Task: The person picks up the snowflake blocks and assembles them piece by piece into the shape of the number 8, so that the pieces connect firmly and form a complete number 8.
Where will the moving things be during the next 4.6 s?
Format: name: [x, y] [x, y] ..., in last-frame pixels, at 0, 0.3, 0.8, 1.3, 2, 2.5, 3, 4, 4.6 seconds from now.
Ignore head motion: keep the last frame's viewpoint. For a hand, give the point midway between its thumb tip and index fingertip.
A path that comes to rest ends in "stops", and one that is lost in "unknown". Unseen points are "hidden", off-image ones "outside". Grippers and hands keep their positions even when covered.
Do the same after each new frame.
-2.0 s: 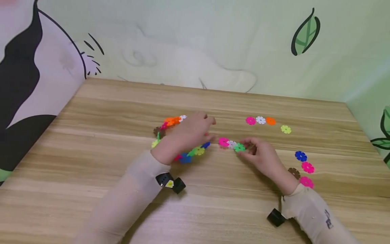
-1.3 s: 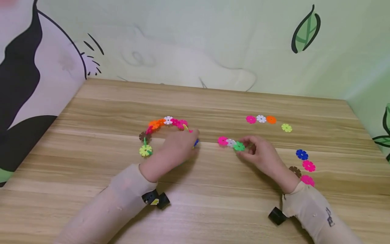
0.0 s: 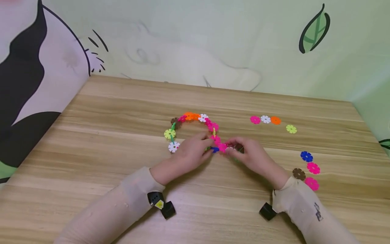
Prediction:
ring of multicolored snowflake blocks: [204, 118] [204, 118] [206, 119] [207, 119] [212, 118] [213, 119] [204, 117] stops
short pink, white and green snowflake chain: [229, 148] [231, 148] [228, 153] [228, 154] [228, 156] [228, 156] [229, 150] stops
left hand: [210, 148] [211, 148] [212, 149] [212, 147] [214, 149] [212, 153] [211, 148] [223, 145] [219, 142]
right hand: [221, 146] [221, 147] [218, 151] [217, 150] [218, 153] [218, 154] [222, 148] [229, 152] [228, 151]

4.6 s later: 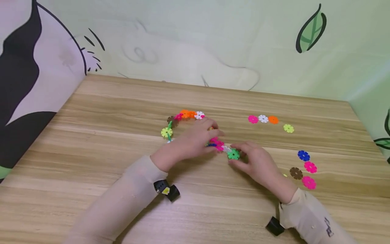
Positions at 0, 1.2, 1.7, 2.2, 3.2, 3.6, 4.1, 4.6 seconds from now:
ring of multicolored snowflake blocks: [199, 115] [200, 117] [198, 117] [204, 119] stops
short pink, white and green snowflake chain: [226, 148] [227, 150] [228, 150] [227, 152] [227, 153] [227, 152] [228, 152] [231, 156]
left hand: [217, 141] [206, 146] [208, 147] [211, 148] stops
right hand: [225, 151] [215, 146] [216, 146] [213, 149] [214, 152] [214, 152] [220, 152] [216, 152]

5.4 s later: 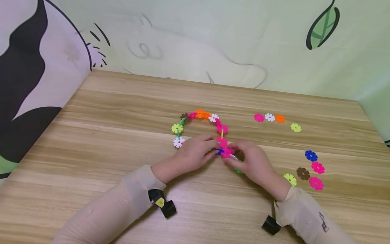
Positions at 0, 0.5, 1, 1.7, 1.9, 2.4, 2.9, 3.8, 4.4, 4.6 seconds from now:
ring of multicolored snowflake blocks: [214, 118] [215, 118] [216, 117] [212, 115] [209, 113] stops
short pink, white and green snowflake chain: [232, 157] [230, 156] [233, 156] [233, 153] [233, 150] [232, 151] [239, 158] [239, 156] [239, 152] [240, 152]
yellow snowflake block: [290, 180] [290, 180] [290, 180] [290, 180] [290, 180] [290, 180] [290, 180] [260, 165] [246, 160] [246, 159]
left hand: [216, 149] [215, 149] [216, 150] [215, 147] [214, 145] [221, 146] [236, 156] [235, 154] [235, 150] [236, 150]
right hand: [220, 152] [220, 152] [223, 150] [221, 147] [225, 145] [257, 146] [277, 165] [256, 162] [241, 163] [240, 162]

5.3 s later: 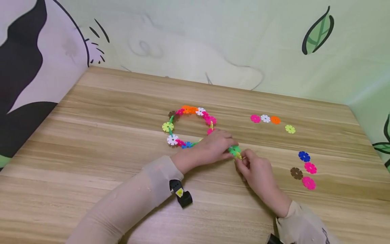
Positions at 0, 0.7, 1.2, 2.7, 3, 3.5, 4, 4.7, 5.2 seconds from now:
short pink, white and green snowflake chain: [233, 150] [233, 155] [230, 147] [233, 152] [232, 152] [233, 153] [230, 150] [225, 146] [225, 147]
brown snowflake block: [296, 173] [296, 172] [296, 172] [242, 172] [240, 170] [237, 167] [236, 166] [238, 169] [238, 169]
left hand: [230, 149] [237, 156] [233, 147] [235, 156] [235, 156] [234, 154] [233, 153] [217, 137] [199, 143]
right hand: [232, 158] [256, 162] [287, 168] [239, 169] [237, 167] [234, 166] [234, 163] [259, 151] [265, 122]

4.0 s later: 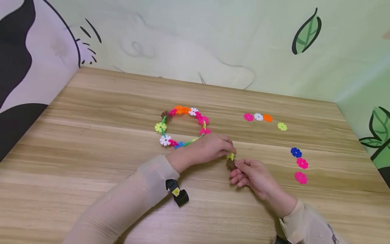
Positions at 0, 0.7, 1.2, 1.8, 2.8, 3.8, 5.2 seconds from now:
yellow snowflake block: [231, 156] [230, 157] [230, 157] [229, 157] [240, 154] [240, 154] [240, 150]
brown snowflake block: [231, 164] [232, 166] [232, 167] [232, 167] [243, 162] [243, 163] hidden
pink snowflake block: [249, 117] [249, 117] [249, 117] [240, 124] [244, 145] [237, 132] [216, 156]
white snowflake block: [258, 117] [258, 117] [258, 117] [248, 120] hidden hidden [256, 143]
orange snowflake block: [268, 119] [268, 119] [268, 119] hidden hidden hidden [263, 139]
left hand: [228, 152] [212, 136] [194, 142] [181, 148] [198, 148] [203, 147] [204, 146]
right hand: [228, 162] [253, 148] [258, 121] [238, 127] [239, 143] [232, 132] [213, 158]

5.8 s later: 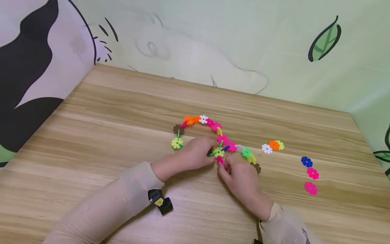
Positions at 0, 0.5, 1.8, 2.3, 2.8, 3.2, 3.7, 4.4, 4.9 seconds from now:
ring of multicolored snowflake blocks: [204, 119] [203, 120] [200, 120] [201, 122] [201, 122] [199, 122] [197, 125] stops
left hand: [214, 149] [215, 147] [213, 149] [213, 150] [214, 151] [214, 151] [217, 150] [219, 163] [218, 162]
right hand: [219, 164] [216, 167] [217, 166] [218, 166] [217, 165] [216, 165] [217, 167] [266, 141] [265, 143]

